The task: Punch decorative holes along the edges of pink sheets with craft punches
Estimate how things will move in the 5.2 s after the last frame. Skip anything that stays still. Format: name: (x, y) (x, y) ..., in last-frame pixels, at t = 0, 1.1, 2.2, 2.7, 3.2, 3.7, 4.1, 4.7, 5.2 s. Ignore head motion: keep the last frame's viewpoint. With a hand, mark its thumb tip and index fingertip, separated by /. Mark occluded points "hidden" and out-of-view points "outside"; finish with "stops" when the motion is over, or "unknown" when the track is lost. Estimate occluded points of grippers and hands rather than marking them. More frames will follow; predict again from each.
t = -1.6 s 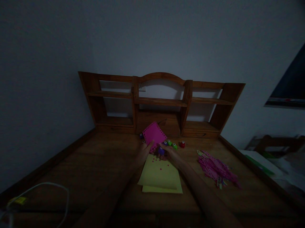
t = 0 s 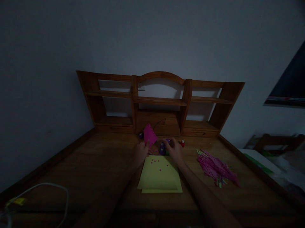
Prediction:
pink square sheet with punched edges: (150, 136) (151, 137) (147, 129) stops
purple craft punch: (169, 142) (174, 143) (167, 139) (166, 139) (165, 140) (165, 140) (167, 137) (179, 137) (168, 145)
left hand: (150, 140)/(152, 150) (149, 142)/(149, 148) (152, 139)/(152, 144) stops
right hand: (165, 140)/(166, 142) (171, 139)/(173, 141) (166, 142)/(167, 137) (165, 142)/(167, 137) (164, 143)/(166, 138) (164, 141)/(165, 138) (167, 140)/(169, 136) (179, 136)/(177, 135) (167, 146)/(167, 142)

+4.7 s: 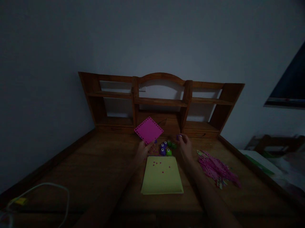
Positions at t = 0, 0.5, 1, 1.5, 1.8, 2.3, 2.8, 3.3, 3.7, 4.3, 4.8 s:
pink square sheet with punched edges: (149, 130) (149, 130) (149, 131) (150, 132) (151, 132) (151, 133) (152, 132) (151, 132) (154, 134) (150, 131) (153, 133)
purple craft punch: (179, 137) (168, 146) (168, 147) (168, 147) (168, 147) (168, 147) (168, 147) (168, 147) (168, 147) hidden hidden
green craft punch: (169, 152) (169, 152) (169, 152) (169, 152) (169, 152) (169, 152) (169, 152) (169, 152) (168, 152) (164, 145) (161, 146)
left hand: (155, 142)/(154, 144) (154, 141)/(154, 144) (154, 140)/(154, 144) (149, 136)/(155, 144) (149, 137)/(155, 144) (149, 136)/(155, 144) (149, 137)/(154, 144) (149, 136)/(154, 144) (152, 138)/(154, 144) (155, 141)/(156, 142) (157, 142)/(157, 148)
right hand: (179, 137)/(177, 135) (168, 147)/(167, 142) (168, 147)/(167, 145) (182, 139)/(183, 137) (182, 142)/(185, 142) (181, 143)/(183, 145) (180, 143)/(182, 146) (167, 150)/(171, 149) (169, 154)/(171, 152) (163, 147)/(163, 142) (161, 150)/(161, 145)

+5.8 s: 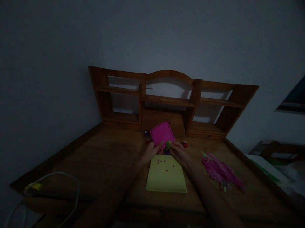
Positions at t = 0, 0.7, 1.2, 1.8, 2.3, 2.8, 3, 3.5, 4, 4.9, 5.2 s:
left hand: (163, 142)/(162, 148) (164, 143)/(162, 150) (163, 143)/(162, 148) (164, 144)/(164, 142) (164, 143)/(164, 143) (164, 144)/(164, 141) (164, 144)/(164, 143) (164, 145)/(165, 144) (166, 145)/(164, 150) (165, 144)/(163, 150) (164, 144)/(162, 150)

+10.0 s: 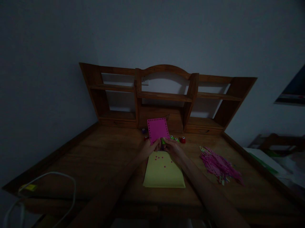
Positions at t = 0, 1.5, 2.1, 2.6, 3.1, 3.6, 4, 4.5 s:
pink square sheet with punched edges: (158, 130) (150, 127) (151, 126) (152, 126) (153, 126) (151, 125) (146, 126) (140, 123)
left hand: (161, 139)/(159, 145) (154, 134)/(154, 140) (156, 134)/(158, 139) (157, 135)/(160, 137) (158, 135)/(159, 136) (156, 133)/(158, 134) (152, 132)/(155, 138) (146, 130)/(149, 133)
right hand: (164, 139)/(163, 142) (161, 145)/(163, 143) (168, 137)/(166, 139) (168, 137)/(166, 138) (168, 136)/(166, 137) (169, 136)/(167, 137) (168, 136)/(166, 137) (166, 139)/(167, 133)

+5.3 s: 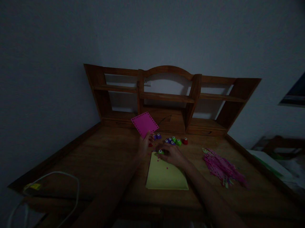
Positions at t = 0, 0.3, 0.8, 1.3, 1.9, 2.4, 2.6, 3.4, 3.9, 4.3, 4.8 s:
pink square sheet with punched edges: (144, 125) (145, 125) (146, 124) (144, 124) (145, 124) (158, 127) (161, 130) (139, 125) (141, 124) (141, 124) (144, 123)
left hand: (151, 131)/(153, 135) (150, 131)/(154, 135) (151, 132)/(154, 136) (150, 131)/(153, 136) (151, 131)/(154, 135) (160, 138)/(160, 141) (163, 141)/(162, 142) (143, 128)/(145, 135) (144, 129)/(146, 137) (145, 130)/(146, 137) (150, 132)/(151, 135)
right hand: (160, 155)/(157, 151) (161, 148)/(158, 146) (167, 142)/(164, 142) (170, 142)/(168, 141) (177, 138)/(175, 136) (175, 135)/(174, 134) (172, 137)/(171, 135) (180, 135)/(178, 134) (179, 135)/(178, 134) (178, 136)/(177, 135) (177, 136)/(176, 135)

